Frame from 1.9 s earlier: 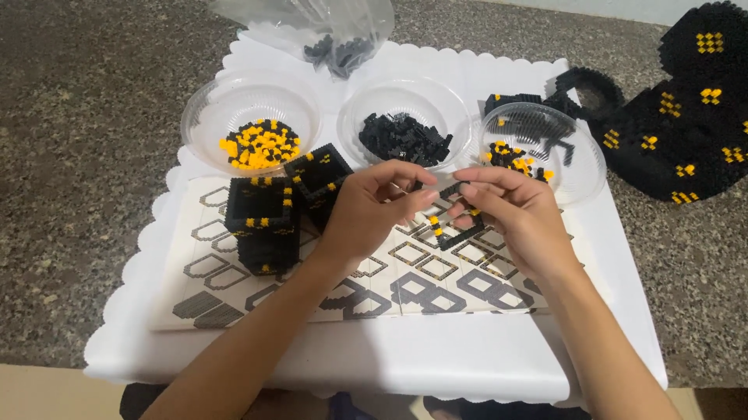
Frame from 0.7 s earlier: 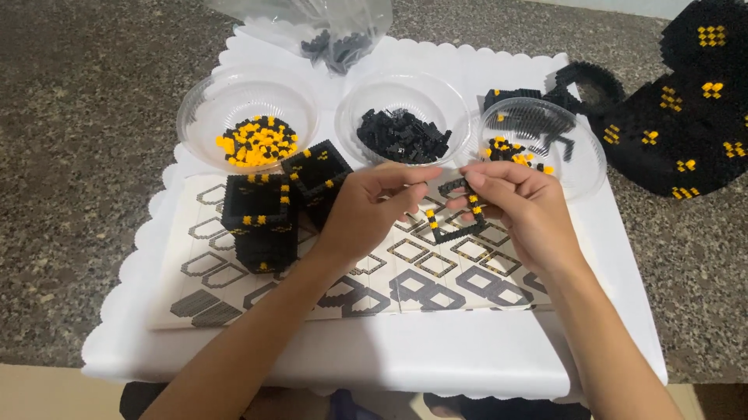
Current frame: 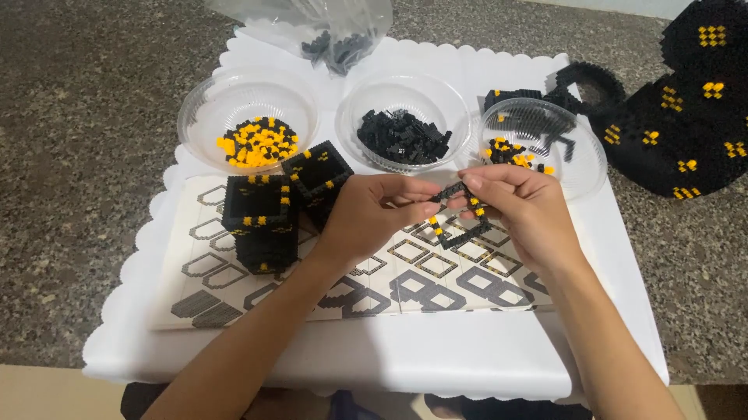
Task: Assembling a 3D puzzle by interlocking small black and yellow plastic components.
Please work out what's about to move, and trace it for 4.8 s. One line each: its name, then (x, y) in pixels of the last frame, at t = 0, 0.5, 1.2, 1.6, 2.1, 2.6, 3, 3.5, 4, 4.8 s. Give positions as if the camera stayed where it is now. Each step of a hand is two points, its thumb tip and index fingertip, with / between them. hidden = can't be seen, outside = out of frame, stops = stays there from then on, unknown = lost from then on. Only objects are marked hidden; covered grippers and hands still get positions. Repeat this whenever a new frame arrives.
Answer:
black and yellow square brick frame: (459, 215) (461, 215) (462, 217) (461, 218) (456, 233) (449, 235) (452, 236) (452, 235) (450, 228) (452, 229)
small white plastic tool: hidden hidden hidden hidden hidden (452, 210) (454, 228) (442, 228) (441, 208) (437, 230)
left hand: (431, 209)/(436, 190) (435, 213)/(438, 192) (434, 218)/(437, 197) (435, 216)/(437, 202) (403, 223)/(396, 223) (434, 210)/(430, 218) (437, 234)/(426, 254) (423, 217)/(414, 241) (423, 211)/(413, 231) (427, 223)/(417, 241)
right hand: (470, 183)/(460, 179) (470, 184)/(460, 179) (466, 187)/(456, 184) (463, 185)/(453, 183) (450, 209)/(444, 204) (443, 266)/(438, 207) (443, 264)/(431, 199) (447, 263)/(432, 196) (445, 254)/(431, 197) (455, 258)/(437, 197)

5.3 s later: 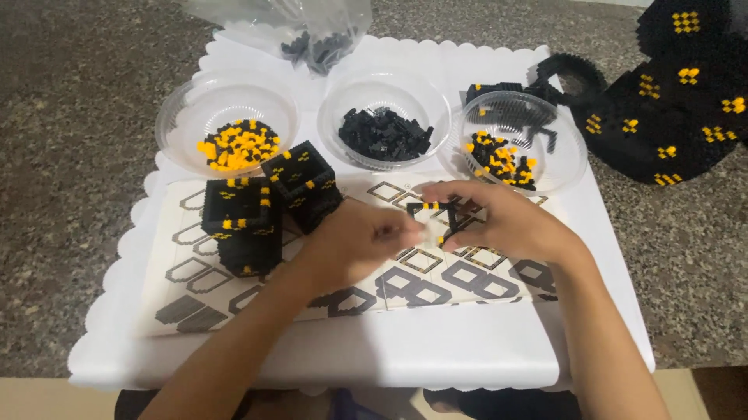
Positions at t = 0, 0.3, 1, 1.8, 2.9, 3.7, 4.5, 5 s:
black and yellow square brick frame: (434, 223) (432, 221) (426, 216) (426, 211) (425, 203) (429, 203) (431, 200) (432, 198)
small white plastic tool: (429, 234) (415, 195) hidden hidden hidden hidden hidden hidden
left hand: (416, 230)/(407, 250) (400, 201)/(405, 194) (404, 200)/(404, 191) (397, 199)/(399, 187) (393, 188)/(397, 177) (400, 189)/(405, 180) (402, 178)/(420, 203) (400, 177)/(419, 201)
right hand: (443, 248)/(424, 193) (444, 247)/(420, 192) (448, 219)/(439, 175) (452, 200)/(444, 180) (446, 233)/(432, 210) (447, 233)/(436, 216) (449, 224)/(434, 204) (451, 209)/(434, 195)

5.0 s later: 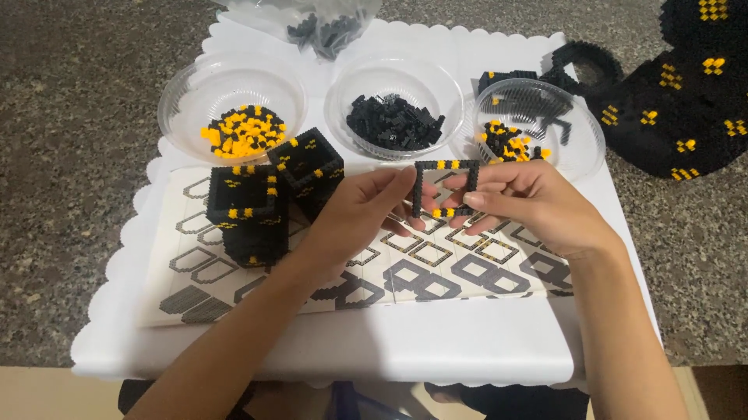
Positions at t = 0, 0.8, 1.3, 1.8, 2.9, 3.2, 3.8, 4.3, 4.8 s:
black and yellow square brick frame: (445, 189) (447, 182) (503, 114) (499, 113) (493, 119) (491, 118) (504, 114) (512, 107) (509, 111)
left hand: (414, 167)/(431, 192) (411, 176)/(418, 173) (383, 112)/(387, 102) (384, 125)/(394, 123) (404, 115)/(410, 114) (427, 125)/(439, 112) (412, 115)/(417, 111) (407, 98)/(411, 106) (414, 105)/(415, 106)
right hand: (465, 202)/(446, 187) (469, 195)/(453, 185) (520, 134)/(504, 121) (517, 132)/(503, 123) (514, 136)/(496, 127) (501, 148)/(494, 137) (495, 145)/(512, 131) (506, 133)/(521, 126) (510, 132)/(517, 128)

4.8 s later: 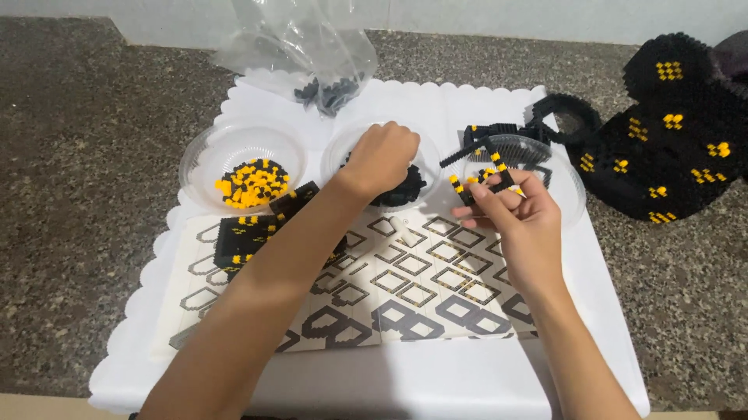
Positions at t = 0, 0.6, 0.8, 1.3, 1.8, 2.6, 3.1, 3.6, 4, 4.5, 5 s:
black and yellow square brick frame: (477, 170) (476, 171) (469, 177) (436, 200) (433, 229) (437, 237) stops
small black brick: hidden (388, 120) (387, 143) (395, 196) (403, 205) (416, 219) (416, 219) hidden hidden hidden hidden
left hand: (403, 157)/(405, 157) (405, 124)/(408, 118) (400, 149)/(392, 132) (400, 205)/(403, 183) (414, 216)/(417, 200) (424, 227)/(423, 205) (422, 225)/(416, 205) (420, 223)/(413, 215) (422, 223)/(414, 218) stops
right hand: (478, 189)/(486, 184) (476, 192)/(485, 186) (466, 196)/(476, 192) (442, 226)/(455, 217) (418, 251)/(418, 218) (442, 214)/(439, 205) (440, 213)/(438, 206) (443, 207)/(440, 201) (442, 206)/(440, 201) (444, 207)/(442, 201) (448, 208)/(444, 204)

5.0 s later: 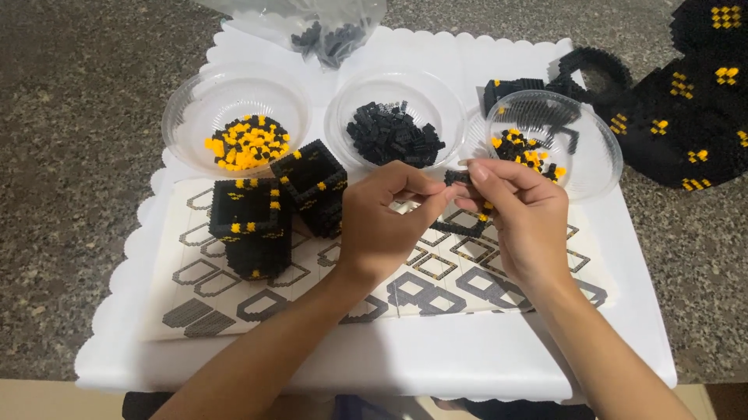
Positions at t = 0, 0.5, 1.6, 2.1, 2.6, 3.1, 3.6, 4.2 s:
black and yellow square brick frame: (460, 204) (460, 205) (461, 204) (460, 202) (460, 203) (462, 203) (454, 230) (450, 234)
left hand: (449, 188)/(440, 185) (450, 190)/(439, 191) (452, 201)/(444, 162) (451, 198)/(444, 164) (451, 198)/(445, 170) (453, 200)/(448, 171) (420, 217)/(431, 205) (399, 210)/(397, 210)
right hand: (480, 170)/(473, 166) (477, 170)/(469, 164) (471, 172)/(460, 165) (469, 173)/(460, 166) (466, 175)/(460, 168) (464, 174)/(461, 169) (447, 220)/(439, 204) (443, 260)/(429, 206)

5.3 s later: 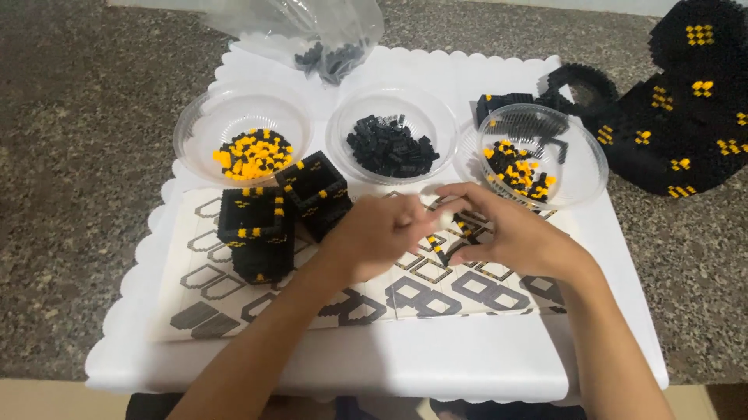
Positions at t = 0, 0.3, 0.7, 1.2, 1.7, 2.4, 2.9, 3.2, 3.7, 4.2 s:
black and yellow square brick frame: (450, 237) (451, 236) (438, 233) (437, 234) (436, 236) (436, 237) (436, 238) (434, 238) (444, 255) (447, 234)
small white plastic tool: (442, 216) (438, 215) (429, 189) (427, 200) (437, 202) (436, 207) (437, 200) (429, 194) (421, 201) hidden
left hand: (434, 224)/(420, 241) (424, 214)/(413, 231) (420, 190)/(412, 197) (415, 208)/(412, 213) (426, 205)/(428, 192) (423, 210)/(420, 219) (426, 203)/(420, 212) (416, 195)/(412, 205) (394, 207)/(417, 194) (394, 209)/(416, 209)
right hand: (449, 264)/(432, 197) (448, 264)/(434, 182) (454, 257)/(434, 193) (447, 258)/(436, 198) (445, 248)/(444, 197) (450, 243)/(441, 204) (470, 213)/(444, 202) (473, 209)/(442, 202) (456, 241)/(443, 216) (456, 222)/(449, 205)

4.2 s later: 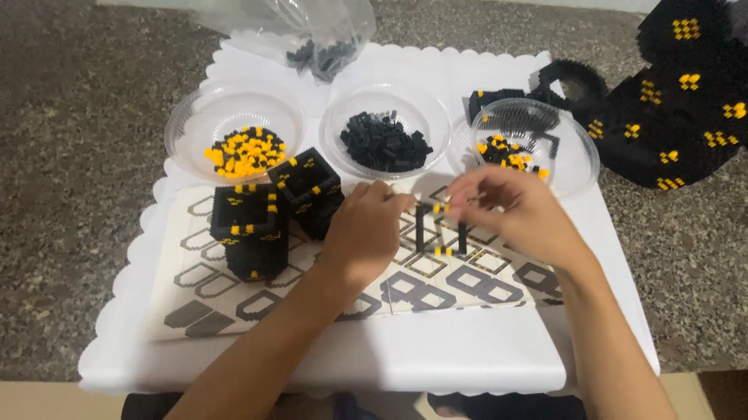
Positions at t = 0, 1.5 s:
black and yellow square brick frame: (441, 229) (461, 215)
left hand: (388, 205)/(409, 204) (443, 213)/(449, 208)
right hand: (449, 216)/(442, 199) (462, 200)/(455, 187)

